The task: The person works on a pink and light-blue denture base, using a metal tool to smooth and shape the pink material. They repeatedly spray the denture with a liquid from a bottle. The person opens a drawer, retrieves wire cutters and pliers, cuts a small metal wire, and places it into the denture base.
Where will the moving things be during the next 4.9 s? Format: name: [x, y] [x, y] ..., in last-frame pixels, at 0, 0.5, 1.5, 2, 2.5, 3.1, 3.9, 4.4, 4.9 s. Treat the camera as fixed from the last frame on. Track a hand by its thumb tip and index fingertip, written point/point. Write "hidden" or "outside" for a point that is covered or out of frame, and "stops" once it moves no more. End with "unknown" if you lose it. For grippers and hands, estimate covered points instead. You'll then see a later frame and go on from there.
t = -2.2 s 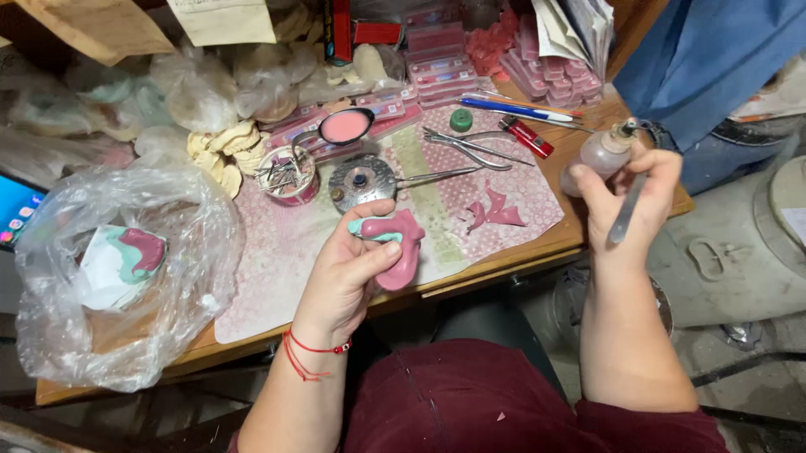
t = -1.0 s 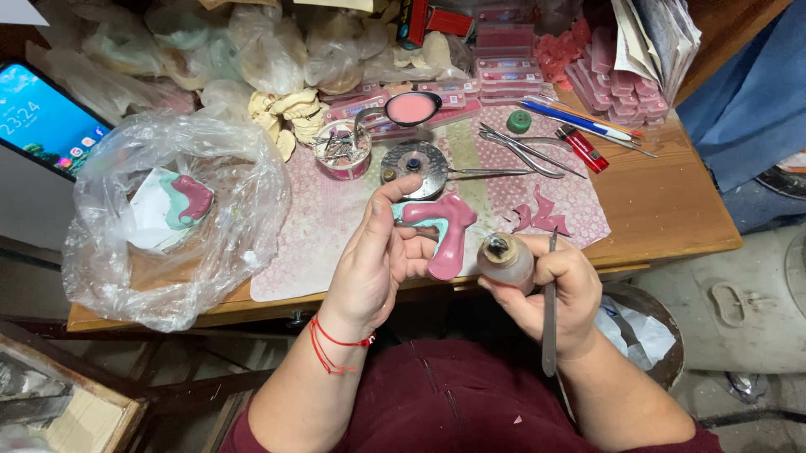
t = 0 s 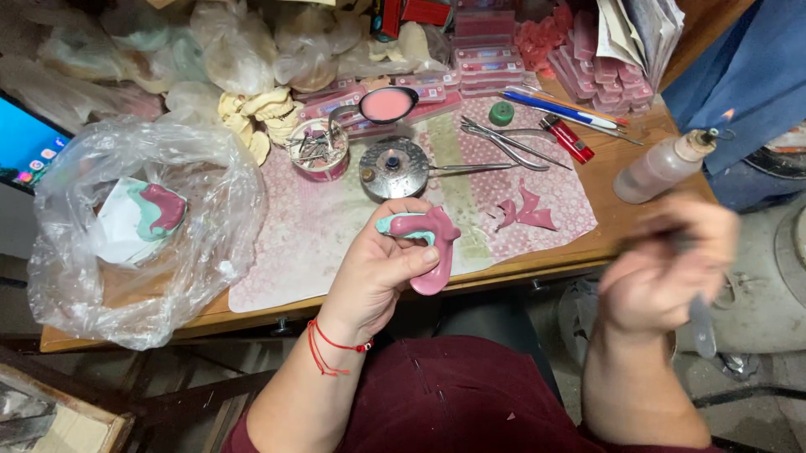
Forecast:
pink and light-blue denture base: [431, 234] [427, 240] [424, 254] [419, 263] [421, 277] [425, 275] [418, 250] [409, 231] [399, 230]
translucent squeeze-bottle torch: [662, 167] [662, 167] [662, 167] [662, 167] [662, 167] [662, 167] [658, 166] [460, 254] [453, 254]
metal scalpel: [695, 299] [538, 300] [530, 317] [523, 322] [530, 324] [541, 324] [682, 218] [512, 294] [507, 295]
left hand: [439, 256]/[428, 213] [437, 264]/[429, 225] [437, 281]/[423, 231] [431, 295]/[429, 246] [428, 306]/[429, 252] [433, 303]/[434, 248] [419, 252]/[412, 227] [385, 234]/[390, 199] [389, 247]/[373, 193]
right hand: [714, 261]/[666, 218] [494, 287]/[497, 278] [474, 297]/[495, 303] [475, 314]/[494, 314] [470, 320]/[490, 323] [477, 320]/[501, 324] [635, 174]/[693, 185] [445, 280]/[497, 274] [443, 278]/[494, 278]

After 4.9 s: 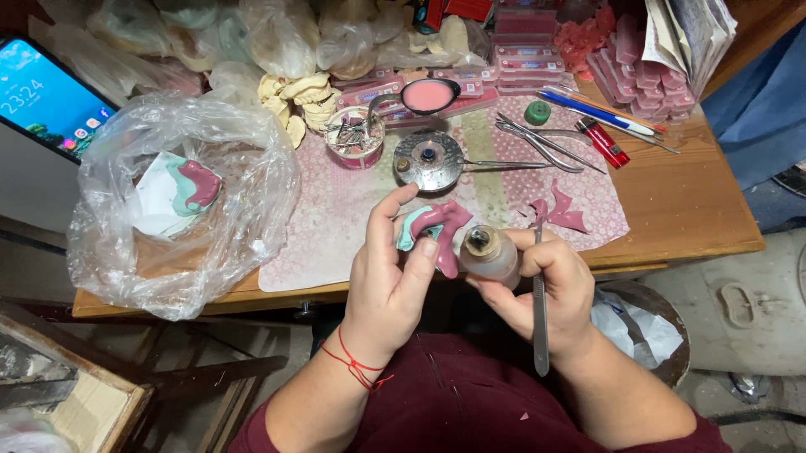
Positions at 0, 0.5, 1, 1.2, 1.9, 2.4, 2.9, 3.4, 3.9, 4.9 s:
pink and light-blue denture base: [440, 226] [435, 226] [428, 244] [430, 243] [445, 243] [439, 252] [435, 258] [436, 261] [440, 258] [446, 261]
translucent squeeze-bottle torch: [487, 254] [491, 260] [646, 195] [691, 174] [683, 173] stops
metal scalpel: [540, 299] [540, 302] [672, 253] [720, 227] [615, 279] [550, 319] [536, 327] stops
left hand: [430, 242]/[415, 188] [423, 239]/[405, 185] [443, 250]/[433, 223] [449, 251]/[443, 233] [472, 251]/[462, 228] [462, 258]/[452, 237] [460, 264]/[446, 238] [455, 259]/[446, 240] [462, 265]/[453, 245] [460, 260]/[445, 245]
right hand: [475, 278]/[528, 282] [483, 280]/[531, 289] [618, 208]/[675, 214] [672, 183]/[727, 198] [613, 258]/[582, 255] [491, 296]/[500, 288] [480, 296]/[503, 299] [480, 292]/[498, 302] [484, 292]/[505, 302] [484, 286]/[507, 294]

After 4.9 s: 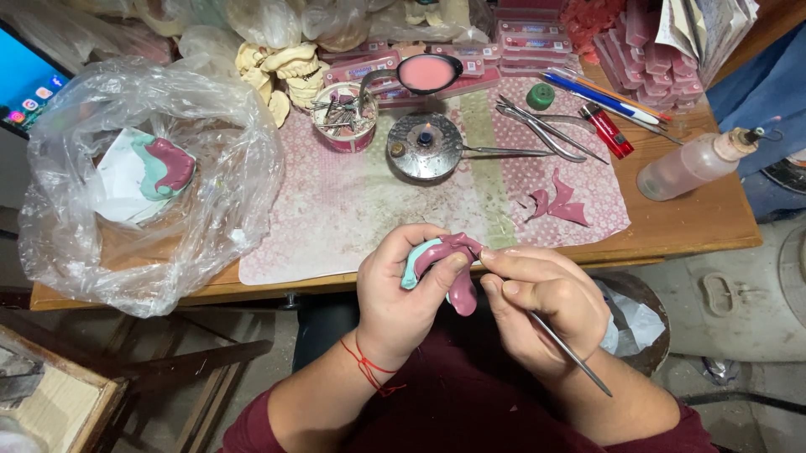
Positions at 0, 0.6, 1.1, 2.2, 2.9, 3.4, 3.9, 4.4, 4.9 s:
pink and light-blue denture base: [443, 255] [442, 254] [437, 249] [420, 251] [427, 254] [458, 279] [453, 283] [489, 289] [511, 279]
metal scalpel: [544, 325] [546, 325] [533, 326] [557, 311] [542, 302] [612, 271] [800, 314] outside [797, 265]
small pink wax strip: hidden hidden hidden hidden [457, 247] [496, 245] [725, 290] hidden hidden
left hand: [459, 256]/[443, 239] [456, 253]/[439, 236] [442, 250]/[430, 235] [421, 242]/[418, 229] [442, 253]/[429, 230] [486, 292]/[475, 277] [477, 301]/[478, 274] [482, 286]/[485, 250] [504, 281]/[505, 251]
right hand: [485, 285]/[510, 294] [487, 286]/[513, 296] [481, 289]/[505, 300] [501, 288]/[527, 301] [466, 270]/[506, 284] [519, 260]/[572, 253] [737, 301]/[776, 302] [783, 326]/outside [722, 220]/[798, 228]

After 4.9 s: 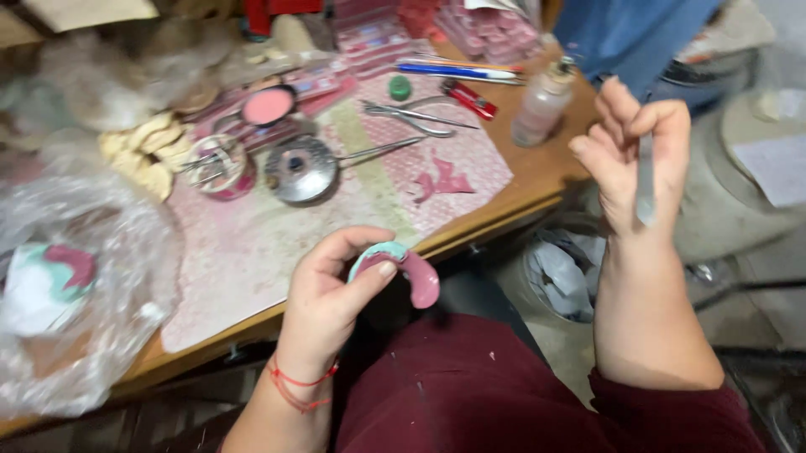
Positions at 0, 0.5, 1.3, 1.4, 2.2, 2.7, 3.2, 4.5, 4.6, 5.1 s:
pink and light-blue denture base: [398, 263] [354, 229] [338, 217] [341, 217] [345, 216] [366, 245] [373, 259] [378, 275] stops
translucent squeeze-bottle torch: [543, 104] [539, 121] [403, 239] [401, 234] [412, 233] [545, 126] [549, 114] stops
metal scalpel: [646, 164] [576, 171] [453, 268] [454, 265] [462, 268] [578, 180] [614, 181] [442, 298] [441, 293] [443, 289]
left hand: [390, 267]/[387, 239] [351, 245]/[336, 219] [347, 249]/[292, 197] [351, 251]/[297, 196] [356, 249]/[297, 199] [372, 250]/[374, 221] [370, 241]/[358, 241] [375, 248]/[374, 244] [374, 253]/[372, 250] [378, 260]/[377, 252]
right hand: [576, 144]/[636, 130] [520, 138]/[574, 133] [402, 261]/[444, 253] [401, 255]/[445, 250] [406, 249]/[454, 251] [526, 144]/[581, 140] [607, 136]/[635, 122] [385, 276]/[405, 284] [386, 272]/[403, 282] [396, 275]/[414, 282]

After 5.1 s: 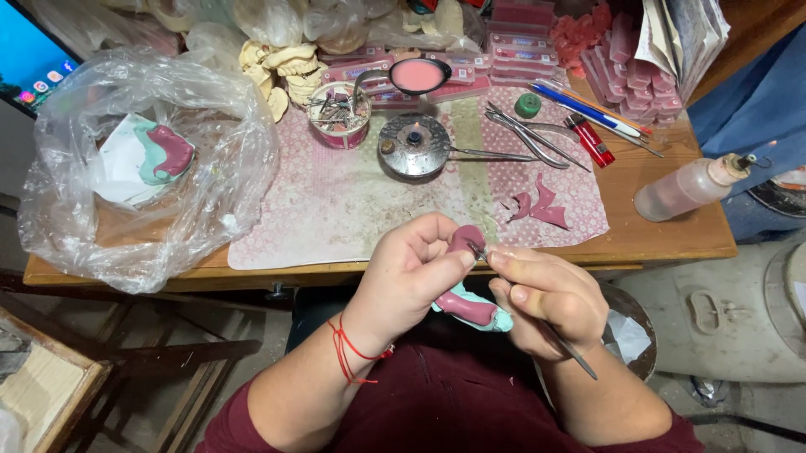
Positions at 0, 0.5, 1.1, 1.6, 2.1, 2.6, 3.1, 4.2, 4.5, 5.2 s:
pink and light-blue denture base: [467, 282] [469, 281] [462, 261] [457, 259] [449, 258] [454, 258] [451, 260] [466, 225] [463, 224] [453, 217]
translucent squeeze-bottle torch: [688, 189] [688, 189] [688, 189] [688, 189] [688, 189] [688, 189] [688, 189] [499, 270] [501, 268] [553, 254]
metal scalpel: [539, 317] [542, 326] [578, 322] [537, 321] [526, 320] [533, 323] [742, 326] [543, 307] [545, 308] [589, 307]
left hand: [471, 263]/[470, 256] [477, 259]/[478, 251] [483, 259]/[478, 244] [464, 259]/[460, 241] [457, 258]/[450, 245] [468, 260]/[459, 249] [456, 265]/[441, 246] [468, 233]/[435, 205] [467, 222]/[433, 199] [456, 224]/[444, 191]
right hand: [493, 285]/[509, 298] [507, 300]/[517, 310] [515, 292]/[541, 304] [483, 281]/[500, 298] [482, 280]/[496, 299] [487, 283]/[500, 303] [763, 272]/[754, 247] [471, 307]/[535, 294] [470, 296]/[534, 300] [513, 266]/[574, 276]

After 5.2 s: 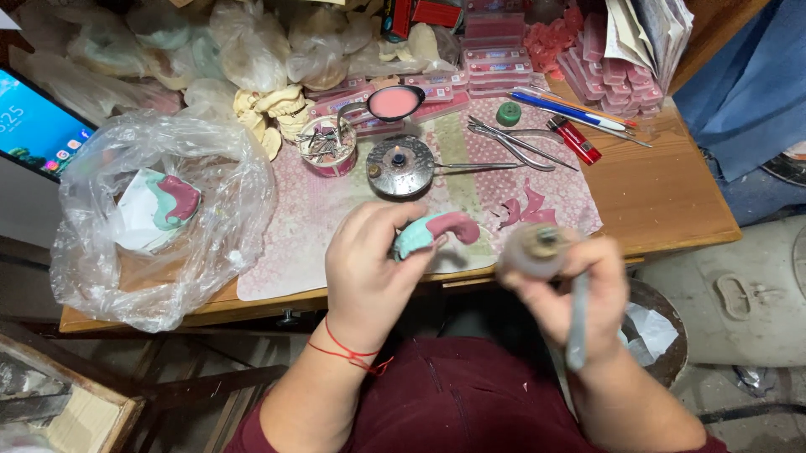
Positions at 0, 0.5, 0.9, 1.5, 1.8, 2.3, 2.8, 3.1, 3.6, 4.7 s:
pink and light-blue denture base: [435, 230] [436, 251] [444, 259] [447, 274] [444, 275] [441, 275] [440, 267] [437, 267] [431, 261] [433, 259]
translucent squeeze-bottle torch: [534, 255] [676, 172] [666, 171] stops
metal scalpel: [579, 305] [701, 220] [705, 319] [559, 299] [552, 307] [543, 309] [541, 324] [534, 320] [522, 325] [534, 287]
left hand: [439, 236]/[421, 207] [443, 261]/[436, 238] [454, 267]/[452, 257] [458, 286]/[455, 268] [453, 288]/[455, 270] [444, 282]/[448, 262] [452, 275]/[444, 260] [454, 276]/[442, 265] [453, 269]/[436, 253] [451, 261]/[431, 245]
right hand: [502, 270]/[561, 275] [654, 184]/[709, 195] [689, 277]/[660, 252] [500, 300]/[527, 287] [497, 307]/[517, 296] [489, 305]/[511, 301] [491, 304]/[512, 305] [480, 296]/[500, 303] [472, 295]/[494, 305] [464, 269]/[499, 270]

